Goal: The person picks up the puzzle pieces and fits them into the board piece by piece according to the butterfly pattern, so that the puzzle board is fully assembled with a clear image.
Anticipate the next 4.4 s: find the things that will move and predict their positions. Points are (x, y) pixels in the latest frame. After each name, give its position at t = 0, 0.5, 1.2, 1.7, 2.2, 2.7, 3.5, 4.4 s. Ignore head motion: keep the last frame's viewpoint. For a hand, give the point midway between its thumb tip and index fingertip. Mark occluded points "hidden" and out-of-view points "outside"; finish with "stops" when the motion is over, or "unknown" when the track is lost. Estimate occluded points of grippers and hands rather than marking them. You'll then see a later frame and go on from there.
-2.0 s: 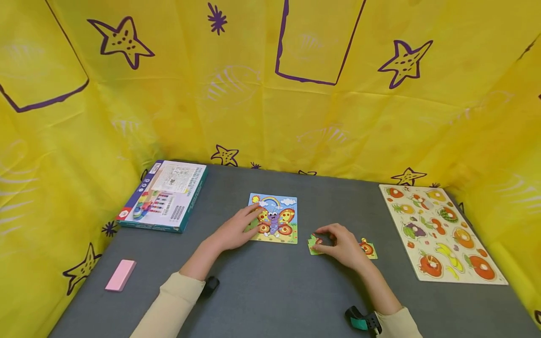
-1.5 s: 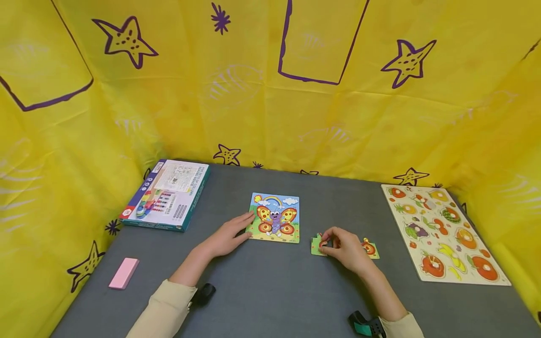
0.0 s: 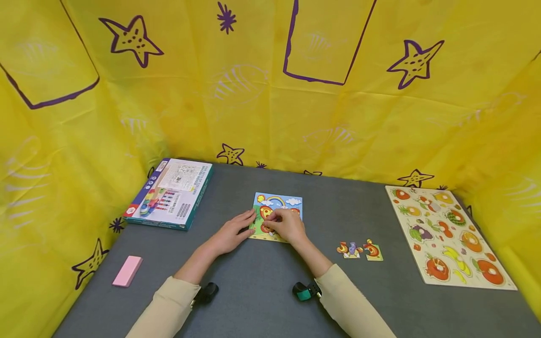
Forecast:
purple and orange puzzle piece: (348, 249) (348, 249) (348, 249) (348, 249) (348, 249) (348, 249) (350, 248) (327, 235)
right hand: (262, 225) (262, 224) (261, 223) (262, 223) (264, 224) (287, 225) (349, 250) (329, 239)

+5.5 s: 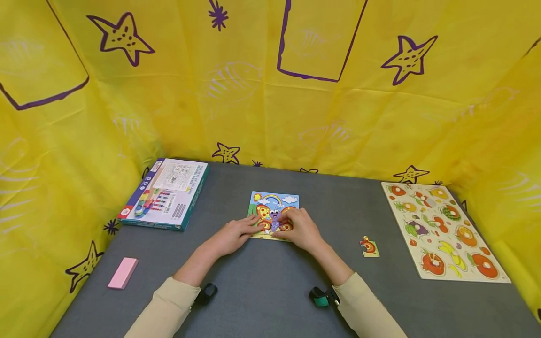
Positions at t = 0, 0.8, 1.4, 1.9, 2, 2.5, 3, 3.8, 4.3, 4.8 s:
orange wing corner puzzle piece: (369, 247) (369, 247) (369, 247) (369, 247) (369, 247) (369, 246) (369, 246) (355, 238) (305, 231) (289, 229)
left hand: (255, 231) (256, 232) (256, 233) (265, 236) (267, 238) stops
right hand: (272, 231) (273, 231) (274, 224) (275, 231) (275, 231) (324, 225) (366, 246) (356, 244) (304, 237) (290, 232)

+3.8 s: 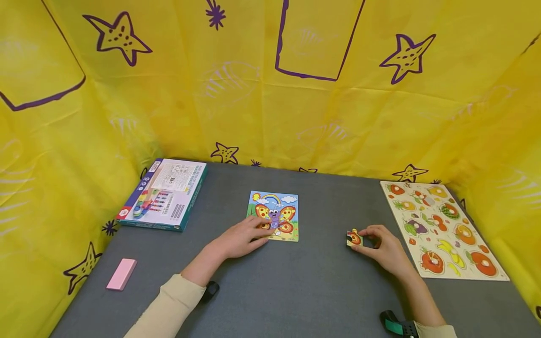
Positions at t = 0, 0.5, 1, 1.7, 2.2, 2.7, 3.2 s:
orange wing corner puzzle piece: (354, 238) (304, 231) (288, 229) stops
right hand: (355, 244) (304, 237) (289, 232) (285, 232) (287, 231) (288, 227) (288, 224)

